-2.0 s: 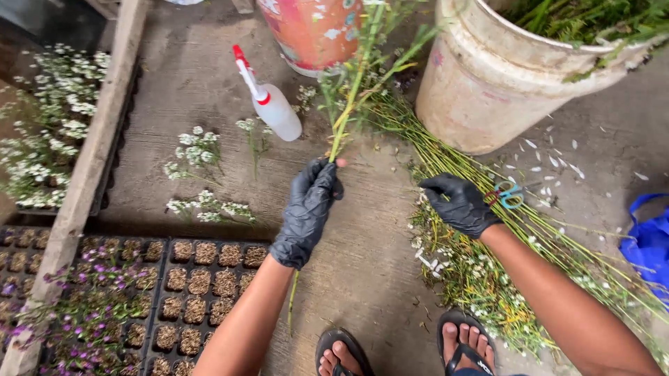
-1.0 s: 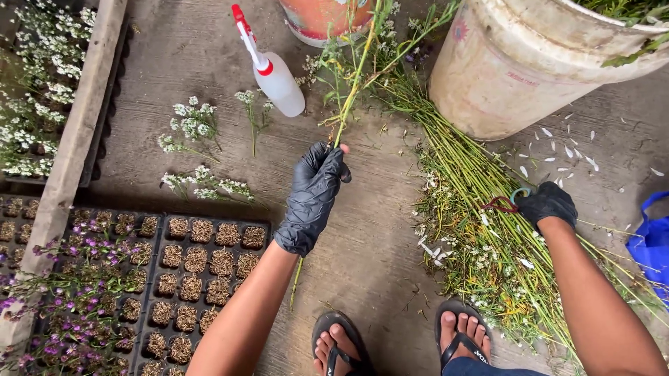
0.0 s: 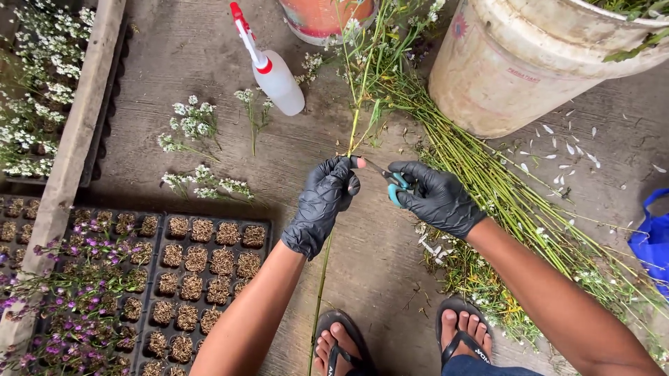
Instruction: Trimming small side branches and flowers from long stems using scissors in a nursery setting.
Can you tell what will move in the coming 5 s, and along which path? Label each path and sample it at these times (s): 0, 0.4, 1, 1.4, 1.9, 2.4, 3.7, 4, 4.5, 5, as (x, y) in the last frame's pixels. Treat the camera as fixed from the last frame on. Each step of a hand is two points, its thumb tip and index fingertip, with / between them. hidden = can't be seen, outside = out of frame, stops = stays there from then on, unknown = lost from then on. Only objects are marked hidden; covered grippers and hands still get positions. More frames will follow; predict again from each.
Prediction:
long stem with white flowers: (351, 144) (348, 147) (354, 154) (354, 153) (355, 155) (365, 171) (366, 174) (366, 174) (375, 179) (352, 164)
blue-handled scissors: (392, 182) (392, 210) (384, 204) (382, 204) (383, 206) (386, 218) (390, 238) stops
left hand: (350, 160)/(363, 163) (347, 159)/(359, 162) (354, 169)/(364, 175) (354, 171)/(363, 177) (355, 174)/(363, 177) (360, 189)/(369, 199) (363, 197)/(374, 199) (363, 198)/(375, 198) (368, 202)/(378, 207) (351, 190)/(364, 189)
right hand: (396, 193)/(390, 168) (391, 217)/(383, 201) (381, 204)/(370, 199) (381, 203)/(369, 201) (381, 204)/(372, 202) (384, 215)/(377, 219) (380, 205)/(379, 194) (378, 190)/(377, 179) (374, 197)/(375, 195) (410, 219)/(419, 214)

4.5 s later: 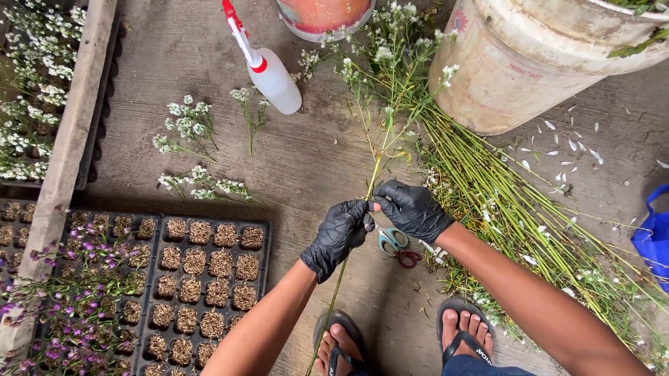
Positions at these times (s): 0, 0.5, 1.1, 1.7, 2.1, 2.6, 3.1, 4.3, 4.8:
long stem with white flowers: (373, 180) (350, 165) (346, 164) (351, 168) (349, 167) (348, 168) (357, 167) stops
left hand: (366, 203)/(377, 208) (349, 191)/(362, 190) (342, 192)/(356, 188) (346, 195)/(360, 193) (344, 195)/(357, 193) (343, 193)/(358, 193) (348, 197)/(362, 200) stops
right hand: (373, 198)/(374, 196) (410, 218)/(419, 213) (388, 258)/(394, 238) (390, 249)/(397, 236) (388, 254)/(395, 241) (387, 197)/(386, 191) (375, 157)/(380, 152) (386, 189)/(382, 178) (374, 163)/(381, 150)

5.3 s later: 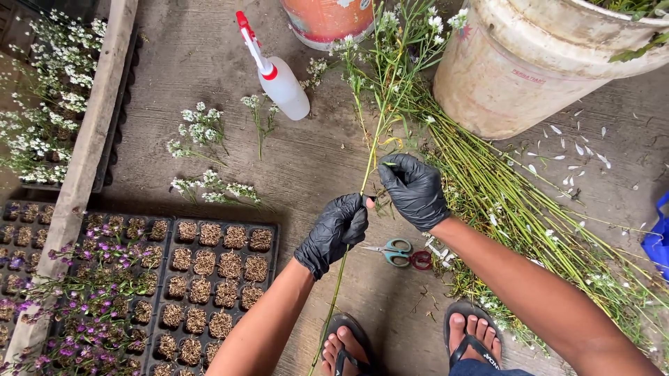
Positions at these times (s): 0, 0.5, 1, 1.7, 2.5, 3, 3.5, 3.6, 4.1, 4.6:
long stem with white flowers: (368, 170) (374, 169) (373, 160) (363, 152) (359, 152) (364, 151) (370, 151) (370, 151) (364, 151) (369, 162)
left hand: (359, 198)/(372, 203) (364, 199)/(377, 204) (368, 178)/(373, 174) (369, 164)/(369, 163) (365, 165)/(368, 165) (362, 170)/(373, 178) (367, 175)/(375, 188) (366, 176)/(375, 190) (362, 169)/(373, 170) (369, 180)/(380, 175)
right hand: (382, 165)/(383, 163) (378, 162)/(379, 163) (377, 159)/(378, 159) (376, 160)/(377, 157) (380, 184)/(383, 183) (366, 163)/(368, 153) (371, 165)/(370, 164) (369, 168)/(370, 167) (386, 179)/(386, 175) (381, 168)/(370, 161)

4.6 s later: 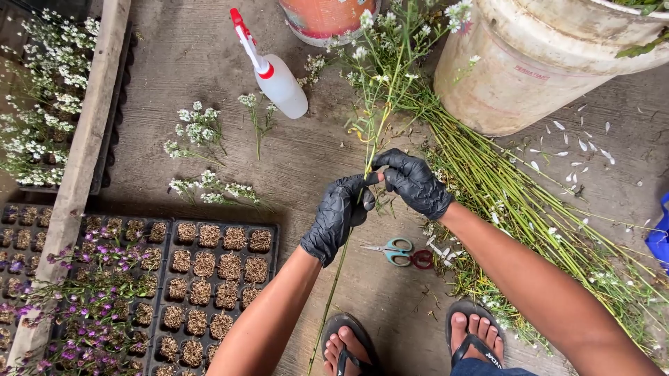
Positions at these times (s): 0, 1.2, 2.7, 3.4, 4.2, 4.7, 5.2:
long stem with white flowers: (369, 162) (353, 160) (347, 156) (344, 164) (340, 183) (324, 189) (322, 207)
blue-handled scissors: (395, 251) (395, 251) (394, 239) (378, 212) (365, 226) (379, 251) (384, 251)
left hand: (369, 181)/(380, 175) (351, 179)/(364, 176) (348, 170)/(355, 175) (346, 176)/(352, 181) (344, 203)/(348, 206) (329, 206)/(334, 209) (324, 227)/(330, 230)
right hand: (381, 169)/(370, 162) (383, 223)/(373, 199) (390, 253)/(389, 229) (373, 212)/(371, 198) (362, 226)/(358, 216) (380, 259)/(378, 247) (357, 188)/(368, 180)

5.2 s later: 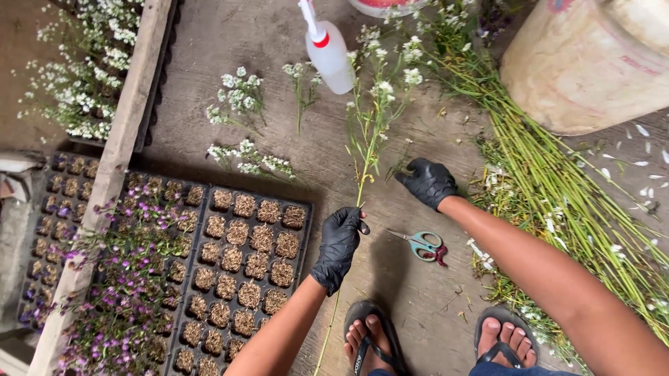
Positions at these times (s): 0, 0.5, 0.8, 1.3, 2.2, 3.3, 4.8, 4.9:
long stem with white flowers: (361, 190) (346, 194) (310, 188) (315, 189) (394, 177) (429, 178) stops
blue-handled scissors: (420, 243) (420, 243) (420, 243) (420, 243) (419, 256) (437, 267) stops
small green side sprig: (397, 166) (350, 162) (318, 160) hidden hidden hidden hidden hidden
left hand: (361, 211)/(366, 215) (346, 216)/(352, 221) (316, 206)/(323, 207) (321, 211)/(331, 214) (393, 200)/(398, 204) (429, 199)/(432, 203) (423, 200)/(432, 205) (423, 201)/(432, 207)
right hand: (397, 174)/(409, 166) (367, 175)/(367, 172) (327, 165)/(322, 155) (392, 220)/(390, 211) (421, 267)/(424, 257) (450, 176)/(456, 163) (448, 156)/(450, 144) (451, 156)/(451, 148)

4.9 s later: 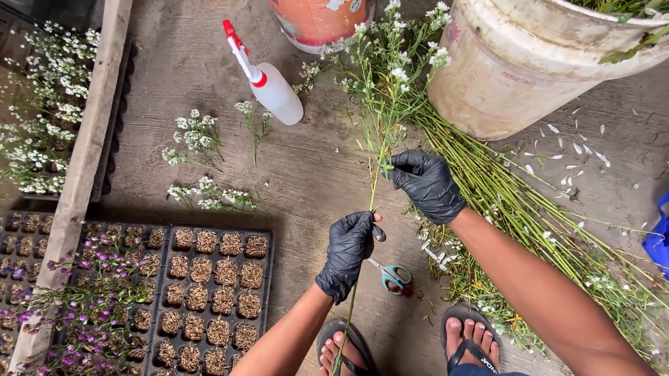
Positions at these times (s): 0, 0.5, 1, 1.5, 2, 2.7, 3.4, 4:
right hand: (387, 171)/(387, 164) (386, 176)/(385, 176) (422, 213)/(429, 212) (411, 174)/(414, 163) (393, 167)/(396, 154) (388, 173)/(387, 173) (409, 170)/(417, 158) (399, 159)/(401, 160)

